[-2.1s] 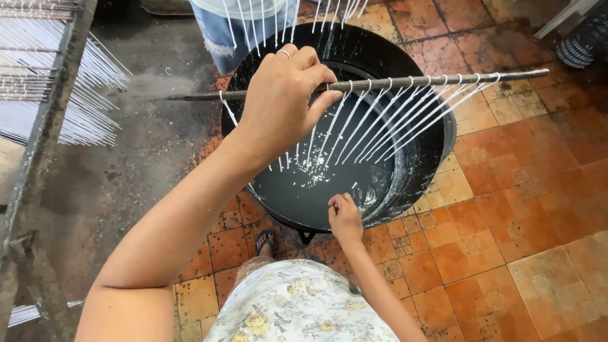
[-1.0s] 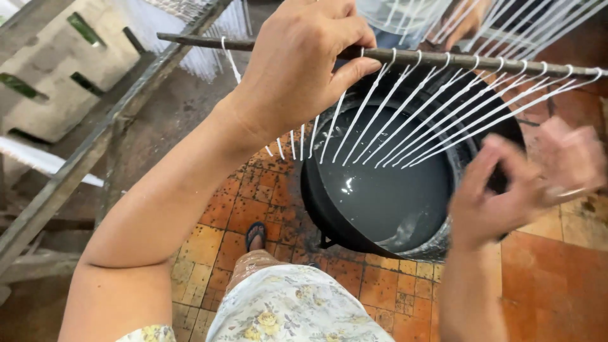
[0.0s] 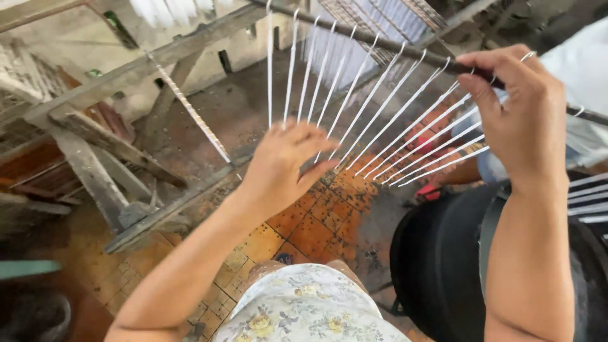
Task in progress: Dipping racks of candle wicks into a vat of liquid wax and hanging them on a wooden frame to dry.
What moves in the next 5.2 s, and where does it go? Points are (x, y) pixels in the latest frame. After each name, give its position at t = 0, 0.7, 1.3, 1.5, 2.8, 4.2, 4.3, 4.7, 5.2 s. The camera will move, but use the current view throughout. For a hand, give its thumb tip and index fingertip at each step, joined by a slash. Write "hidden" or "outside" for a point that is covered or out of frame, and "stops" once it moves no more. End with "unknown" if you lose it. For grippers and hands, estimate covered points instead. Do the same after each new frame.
wooden rod with hanging white wicks: (399, 81) outside outside (303, 26) (296, 58) (291, 63) stops
left hand: (334, 161)/(337, 145) (290, 108)/(293, 107) (281, 98)/(283, 99) (283, 101)/(284, 101) (285, 101)/(286, 99) (320, 78)/(323, 75) (325, 72)/(328, 73) (328, 79)/(331, 82) (328, 77)/(332, 79)
right hand: (463, 71)/(463, 62) outside outside (322, 23)/(327, 14) (306, 63)/(312, 59) (376, 64)/(378, 57) (376, 59)/(378, 56) (371, 64)/(373, 67) (382, 54)/(382, 56)

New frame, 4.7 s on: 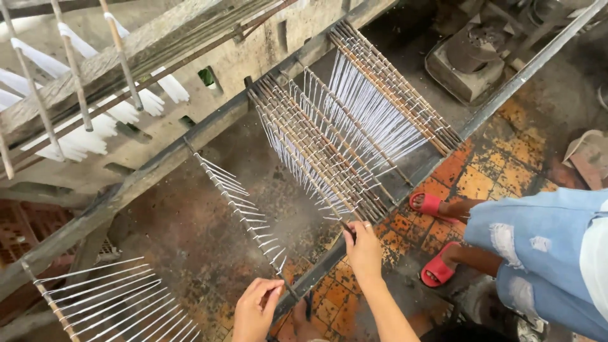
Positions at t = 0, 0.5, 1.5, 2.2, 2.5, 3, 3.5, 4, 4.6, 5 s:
pointed wooden rod with hanging white wicks: (299, 161) (294, 186) outside outside hidden hidden hidden outside outside outside
left hand: (278, 287)/(284, 282) (270, 318)/(278, 310) outside unknown
right hand: (346, 231)/(349, 229) (352, 272)/(353, 268) outside unknown

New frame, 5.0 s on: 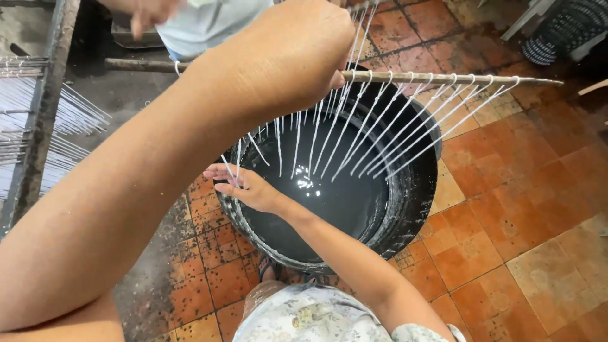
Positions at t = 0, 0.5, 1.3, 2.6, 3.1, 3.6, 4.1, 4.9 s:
pointed wooden rod with hanging white wicks: (333, 97) (348, 107) (345, 182) (318, 197) (313, 195) (316, 190) (332, 160) (329, 150)
left hand: (321, 75)/(304, 73) (349, 101)/(323, 104) (338, 184)/(332, 179) (303, 202)/(305, 202) (300, 200)/(303, 198) (311, 196)/(309, 195) (325, 156)/(320, 151) (321, 142)/(316, 138)
right hand: (218, 186)/(206, 171) (284, 221)/(287, 201) (345, 238)/(346, 231) (346, 228)/(347, 223) (347, 230)/(348, 224) (346, 231)/(345, 226) (374, 158)/(373, 145) (384, 167)/(397, 134)

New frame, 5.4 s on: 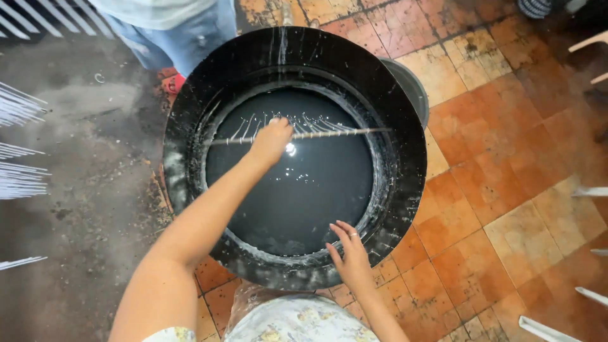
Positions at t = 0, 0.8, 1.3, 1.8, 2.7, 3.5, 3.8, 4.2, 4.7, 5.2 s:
pointed wooden rod with hanging white wicks: (296, 133) (293, 176) (291, 168) (299, 126) (308, 178) (292, 107) (290, 146) (290, 171) (287, 172) (291, 120)
left hand: (284, 137)/(284, 139) (279, 183)/(284, 179) (277, 176)/(281, 172) (290, 124)/(286, 118) (287, 166)/(281, 159) (276, 104)/(278, 106) (278, 154)/(279, 152) (273, 181)/(279, 175) (272, 179)/(277, 175) (280, 118)/(276, 116)
right hand: (328, 244)/(330, 225) (335, 233)/(336, 223) (338, 233)/(336, 228) (348, 207)/(344, 203) (362, 173)/(359, 162) (330, 238)/(331, 218) (334, 230)/(337, 216) (337, 226)/(340, 213) (337, 229)/(340, 216) (347, 206)/(346, 199)

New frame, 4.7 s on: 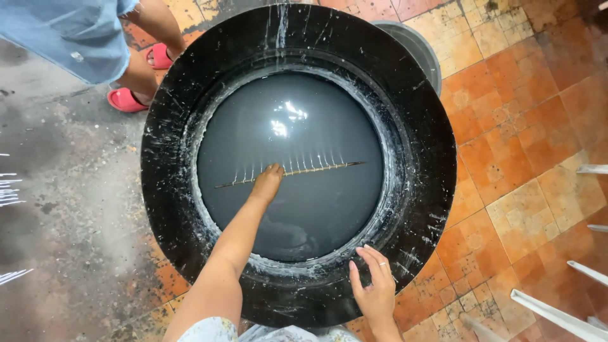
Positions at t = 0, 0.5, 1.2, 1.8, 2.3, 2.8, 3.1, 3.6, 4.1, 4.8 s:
pointed wooden rod with hanging white wicks: (290, 172) (298, 136) (305, 272) (306, 186) (304, 134) (294, 171) (293, 174) (303, 152) (327, 223) (372, 328)
left hand: (273, 180)/(278, 176) (285, 133)/(279, 133) (273, 243)/(260, 248) (280, 170)/(272, 174) (291, 141)/(286, 136) (276, 177)/(282, 173) (274, 182)/(283, 177) (289, 152)/(287, 151) (302, 183)/(300, 201) (332, 329)/(316, 301)
right hand: (353, 264)/(357, 249) (366, 242)/(365, 236) (433, 291)/(434, 258) (430, 279)/(462, 254) (368, 269)/(360, 244) (346, 271)/(350, 251) (348, 270)/(348, 255) (348, 275)/(347, 263) (388, 234)/(389, 214) (463, 311)/(457, 301)

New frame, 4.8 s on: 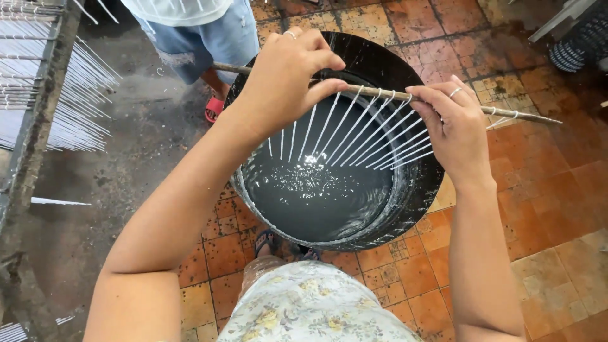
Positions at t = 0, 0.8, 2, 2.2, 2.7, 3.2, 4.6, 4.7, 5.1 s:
pointed wooden rod with hanging white wicks: (366, 106) (357, 115) (317, 161) (316, 164) (332, 126) (358, 86) outside hidden hidden
left hand: (346, 84)/(341, 68) (350, 109)/(346, 102) (309, 165)/(309, 162) (309, 167)/(307, 165) (325, 125)/(323, 123) (356, 75)/(352, 69) outside unknown
right hand: (415, 101)/(411, 90) (393, 120)/(398, 97) (369, 201)/(370, 196) (370, 203)/(370, 198) (372, 202)/(370, 201) (369, 211)/(369, 208) (194, 256)/(205, 260) (178, 256)/(189, 257) (156, 236)/(168, 236)

